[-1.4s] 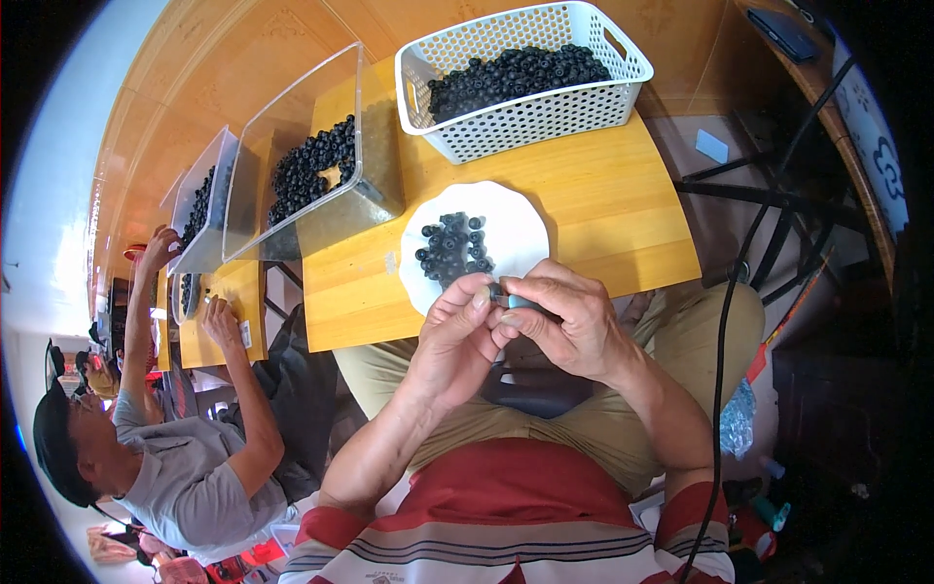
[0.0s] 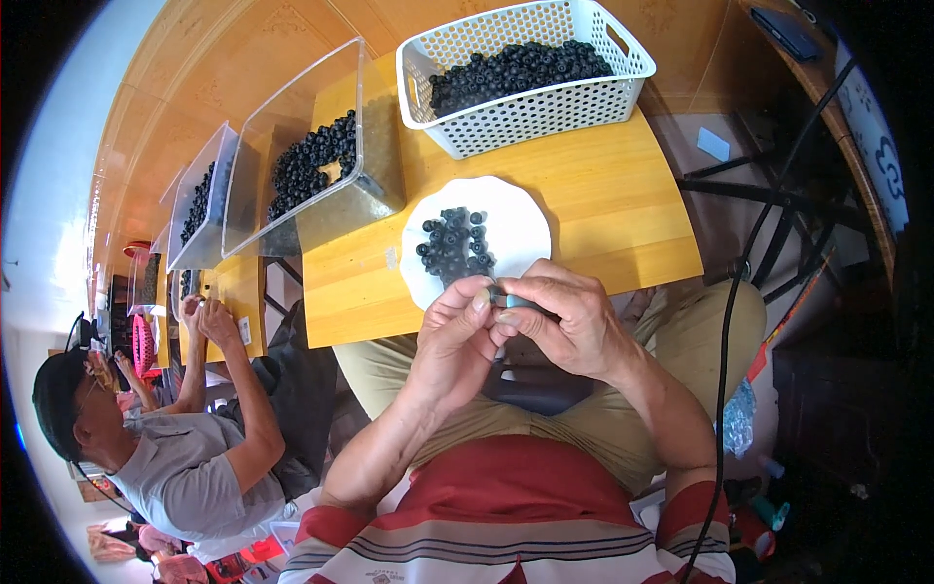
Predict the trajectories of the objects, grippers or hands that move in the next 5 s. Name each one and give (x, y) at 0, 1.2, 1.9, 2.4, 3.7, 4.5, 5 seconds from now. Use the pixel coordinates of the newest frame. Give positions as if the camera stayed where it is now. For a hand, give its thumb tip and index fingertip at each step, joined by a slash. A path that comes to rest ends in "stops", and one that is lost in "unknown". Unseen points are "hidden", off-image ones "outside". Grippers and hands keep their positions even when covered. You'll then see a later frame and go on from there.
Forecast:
small teal-handled knife: (518, 302) (512, 295) (522, 298) (548, 274) (562, 258) (561, 262) (529, 282)
small black round piece: hidden hidden hidden hidden (482, 220) (478, 267) (492, 281)
left hand: (475, 297)/(486, 281) (474, 299)/(485, 283) (481, 297)/(488, 284) (518, 107)/(506, 96) (479, 231)/(484, 215) (482, 280)/(482, 259) (480, 289)/(487, 261)
right hand: (506, 318)/(505, 284) (504, 309)/(508, 278) (503, 312)/(524, 301) (532, 280)/(540, 271) (547, 262)/(553, 255) (539, 261)/(542, 260) (525, 291)/(516, 263)

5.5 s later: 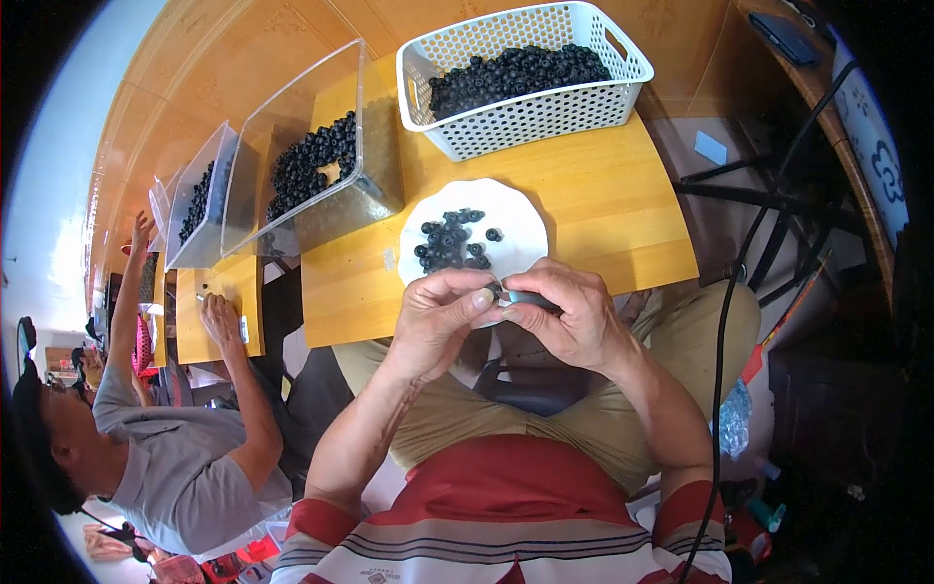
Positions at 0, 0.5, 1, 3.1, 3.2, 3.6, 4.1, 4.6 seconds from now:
small teal-handled knife: (520, 296) (519, 300) (517, 303) (509, 301) (509, 301) (506, 304) (504, 296) (505, 309)
left hand: (478, 296)/(484, 278) (477, 299)/(484, 286) (473, 300)/(483, 291) (466, 299)/(472, 298) (466, 299)/(473, 299) (460, 297)/(467, 296) (466, 301)/(474, 296) (472, 305)/(479, 303)
right hand: (508, 312)/(511, 283) (505, 319)/(508, 286) (503, 320)/(507, 288) (495, 316)/(498, 290) (495, 315)/(497, 289) (492, 321)/(497, 291) (498, 313)/(502, 283) (493, 320)/(511, 307)

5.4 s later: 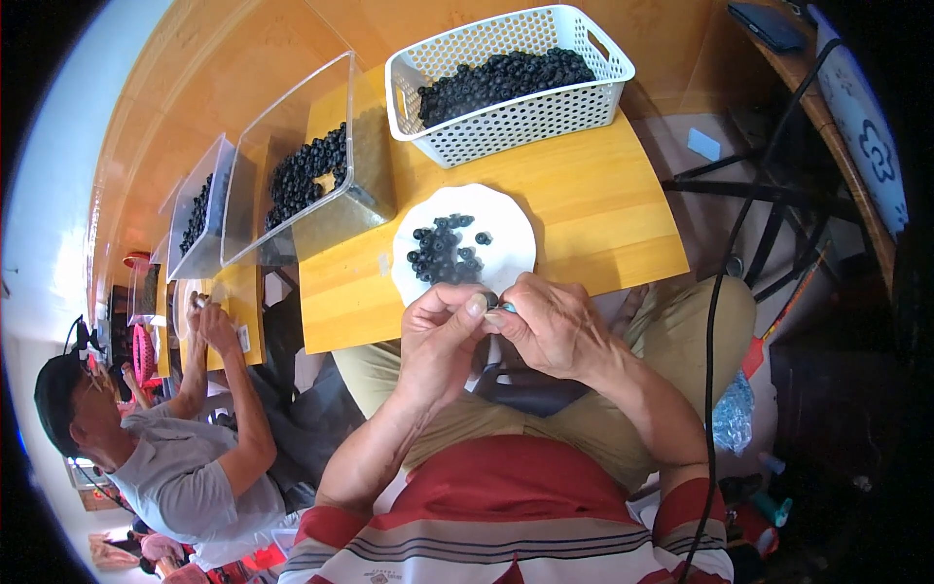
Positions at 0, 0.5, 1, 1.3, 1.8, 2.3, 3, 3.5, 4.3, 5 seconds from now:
small teal-handled knife: (508, 307) (533, 278) (561, 254) (551, 258) (546, 247) (519, 283) (511, 302) stops
small black round piece: (483, 238) (483, 238) (483, 238) (481, 239) (477, 240) (474, 270) (483, 294) (482, 300) (478, 303) (460, 317)
left hand: (472, 302)/(478, 294) (505, 106)/(495, 98) (482, 245)/(487, 231) (475, 256)/(481, 243) (473, 249)/(478, 237) (452, 271)/(466, 260) (461, 286)/(480, 285) (458, 292)/(473, 295) (456, 299)/(471, 296) (435, 307)/(456, 310)
right hand: (490, 321)/(515, 312) (516, 287)/(528, 278) (546, 258)/(551, 245) (536, 262)/(541, 253) (544, 254)/(538, 233) (508, 296)/(509, 264) (500, 319)/(502, 286) (491, 329)/(495, 294) (488, 330)/(492, 296) (493, 321)/(489, 292)

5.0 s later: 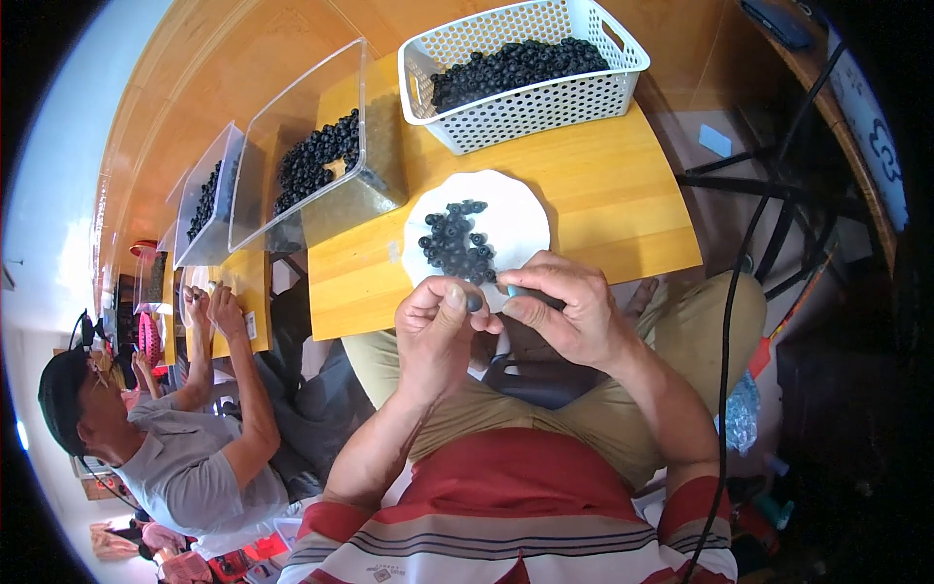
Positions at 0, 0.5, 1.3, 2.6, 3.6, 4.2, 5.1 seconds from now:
small teal-handled knife: (521, 293) (508, 304) (502, 301) (562, 245) (549, 251) (531, 267) (517, 283)
small black round piece: (479, 206) (479, 206) (479, 206) (479, 206) (485, 213) (478, 258) (495, 276)
left hand: (448, 292)/(469, 295) (457, 289)/(476, 295) (463, 292)/(481, 294) (488, 177)/(484, 160) (481, 225)/(489, 209) (457, 256)/(474, 248) (473, 271)/(493, 268)
right hand: (506, 307)/(503, 277) (495, 322)/(497, 287) (497, 319)/(499, 292) (553, 251)/(554, 234) (541, 257)/(541, 242) (519, 279)/(520, 253) (502, 302)/(510, 269)

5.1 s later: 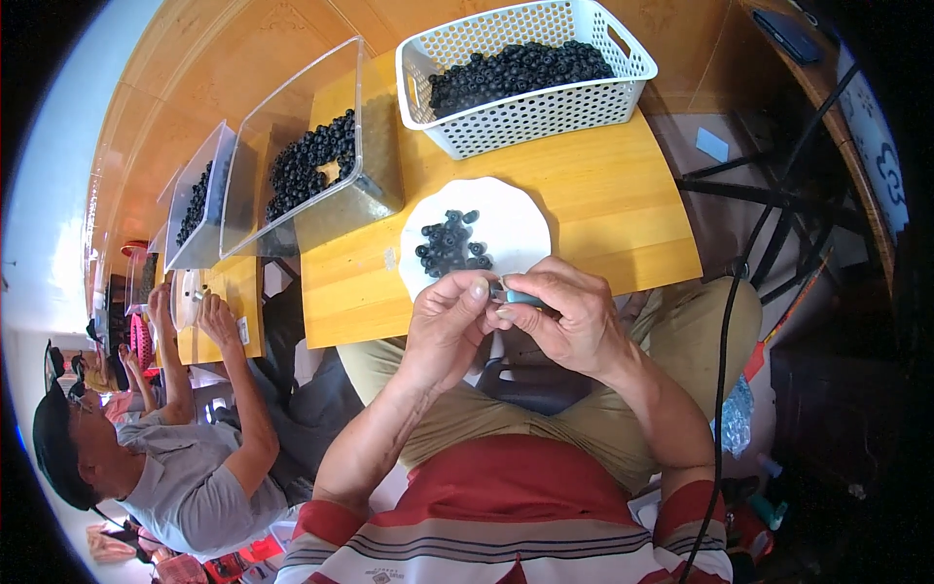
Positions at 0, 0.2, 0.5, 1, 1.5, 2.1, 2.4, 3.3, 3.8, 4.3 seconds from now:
small teal-handled knife: (518, 296) (516, 298) (514, 304) (512, 303) (527, 309) (540, 335) (556, 307) (563, 278) (562, 271) (531, 269)
small black round piece: (495, 289) (493, 291) (487, 297) (475, 298) (497, 306) (498, 287) (512, 149) hidden hidden hidden
small black round piece: (470, 218) (470, 218) (470, 218) (470, 218) (470, 218) (470, 218) (471, 217) (473, 217) (483, 227) (478, 259)
left hand: (473, 284)/(492, 280) (472, 286)/(489, 280) (467, 292)/(481, 291) (455, 291)/(470, 297) (476, 300)/(491, 303) (480, 287)/(492, 291) (505, 153)/(498, 158) (470, 226)/(470, 213) (475, 236)/(487, 226) (460, 261)/(470, 245)
right hand: (502, 316)/(511, 282) (501, 320)/(510, 286) (499, 325)/(503, 291) (500, 323)/(502, 286) (501, 323)/(503, 285) (528, 311)/(518, 290) (535, 285)/(537, 273) (550, 264)/(552, 254) (547, 268)/(550, 250) (527, 285)/(525, 247)

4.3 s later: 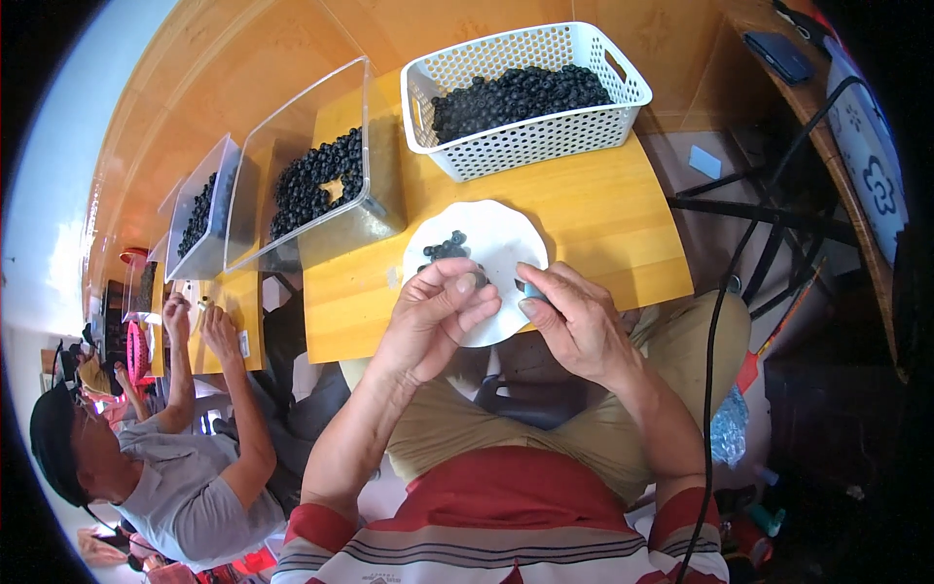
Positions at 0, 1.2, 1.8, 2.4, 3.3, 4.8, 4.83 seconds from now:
small teal-handled knife: (530, 289) (515, 312) (530, 290) (512, 316) (514, 310) (558, 268) (558, 269)
small black round piece: (479, 279) (491, 303) (491, 325) (487, 311) (490, 316) hidden hidden
left hand: (462, 281)/(471, 266) (471, 309)/(481, 290) (474, 321)/(487, 310) (467, 312)/(480, 300) (469, 320)/(483, 304) (460, 251)/(464, 236) (462, 258)/(467, 243)
right hand: (526, 304)/(524, 268) (506, 330)/(513, 300) (517, 306)/(522, 280) (506, 332)/(506, 302) (509, 326)/(510, 296) (549, 276)/(550, 259) (549, 276)/(550, 259)

